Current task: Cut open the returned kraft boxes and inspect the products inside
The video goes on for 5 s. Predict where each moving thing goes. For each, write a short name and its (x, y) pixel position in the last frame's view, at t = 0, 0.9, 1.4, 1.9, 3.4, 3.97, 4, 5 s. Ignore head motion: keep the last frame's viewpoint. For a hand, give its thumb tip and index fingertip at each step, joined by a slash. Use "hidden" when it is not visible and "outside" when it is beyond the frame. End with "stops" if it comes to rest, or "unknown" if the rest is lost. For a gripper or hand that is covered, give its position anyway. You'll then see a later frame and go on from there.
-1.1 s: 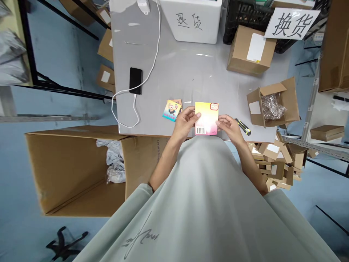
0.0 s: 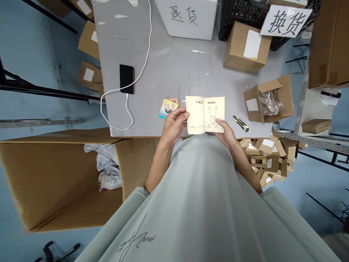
yellow and pink booklet: (205, 115) (201, 111) (210, 113) (208, 112) (235, 90) outside stops
left hand: (190, 113)/(189, 112) (185, 105)/(185, 107) (206, 109)/(204, 112) (202, 108)/(199, 114) (241, 93)/(235, 91) outside outside (165, 116)/(163, 112)
right hand: (214, 118)/(205, 115) (220, 108)/(203, 106) (217, 113)/(202, 112) (222, 110)/(209, 112) (250, 98)/(244, 97) outside/(302, 4) (297, 6)/(295, 10) (175, 116)/(175, 115)

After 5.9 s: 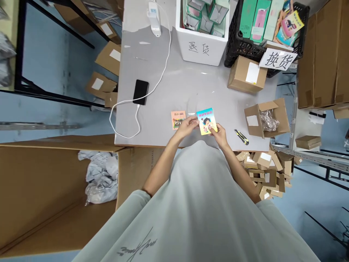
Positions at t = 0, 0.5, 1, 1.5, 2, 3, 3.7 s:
blue and yellow booklet: (207, 122) (220, 125) (223, 127) (217, 128) (211, 131) (201, 131) (229, 126)
left hand: (199, 122)/(198, 119) (211, 126)/(206, 118) (220, 129)/(214, 128) (203, 125)/(204, 126) (197, 126)/(199, 127) (192, 123)/(204, 127) (228, 126)/(221, 118)
right hand: (207, 126)/(209, 127) (225, 129)/(220, 128) (214, 136)/(217, 132) (225, 128)/(222, 127) (220, 130)/(217, 128) (198, 142)/(196, 135) (223, 134)/(223, 129)

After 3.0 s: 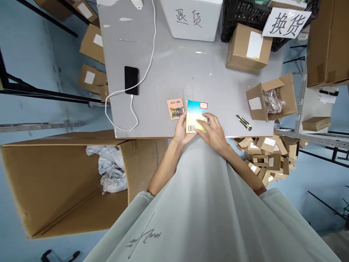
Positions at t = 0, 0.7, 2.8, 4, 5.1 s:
blue and yellow booklet: (197, 116) (220, 112) outside stops
orange booklet: (176, 108) (176, 108) (179, 109) (209, 116) (216, 120)
left hand: (187, 108)/(201, 112) (227, 110)/(220, 101) (183, 112)/(179, 113) unknown
right hand: (196, 129)/(193, 121) (223, 119)/(223, 114) (194, 117)/(192, 115) (207, 130)/(208, 118) (215, 135)/(219, 118)

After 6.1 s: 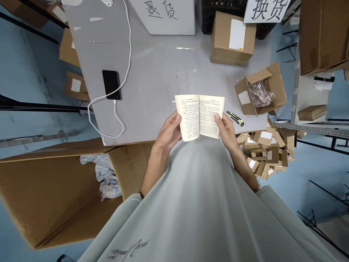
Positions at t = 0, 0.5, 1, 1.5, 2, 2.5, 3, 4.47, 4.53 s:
orange booklet: (200, 116) (198, 115) (196, 115) (196, 118) (205, 113) (222, 107) (233, 103) (248, 28) (258, 4)
left hand: (180, 113)/(189, 111) (181, 108)/(189, 108) (182, 104)/(193, 106) (195, 104)/(206, 106) (217, 104)/(213, 105) (239, 98)/(234, 89) (242, 92)/(237, 89) outside outside
right hand: (215, 114)/(205, 113) (220, 107)/(207, 115) (219, 103)/(214, 117) (220, 105)/(213, 116) (220, 114)/(217, 107) (238, 104)/(237, 104) (239, 96)/(240, 101) outside/(291, 15) outside

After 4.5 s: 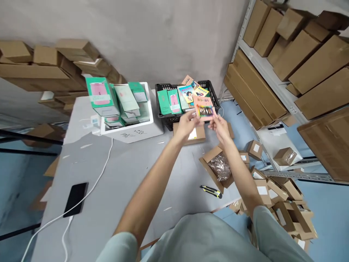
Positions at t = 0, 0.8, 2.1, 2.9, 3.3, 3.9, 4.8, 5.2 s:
orange booklet: (204, 108) (213, 94) (213, 94) hidden hidden hidden hidden hidden
open kraft box with plastic wrap: (219, 167) (222, 168) outside outside outside outside hidden hidden
left hand: (201, 115)/(198, 110) (217, 173)/(211, 171) outside/(252, 251) outside outside (290, 261)/(279, 252) unknown
right hand: (211, 112)/(211, 117) (236, 165)/(237, 162) outside outside outside outside unknown

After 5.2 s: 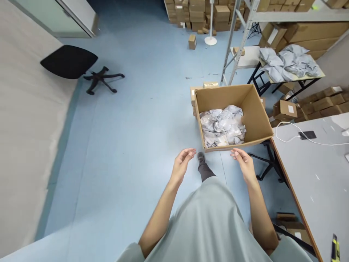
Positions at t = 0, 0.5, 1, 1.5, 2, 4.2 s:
kraft box with shiny tape: (210, 85) (210, 85) (210, 85) (210, 85) (206, 85) (174, 98)
kraft box with white label: hidden (210, 92) (210, 92) (210, 92) (209, 93) (141, 102)
left hand: (193, 152)/(194, 151) (159, 102)/(162, 108) (146, 63)/(151, 72) (181, 58)/(182, 64) (199, 84)/(202, 82) (156, 79)/(174, 86)
right hand: (236, 152)/(232, 150) (189, 94)/(190, 100) (173, 73)/(177, 82) (192, 75)/(195, 80) (201, 91)/(204, 99) (129, 98)/(137, 108)

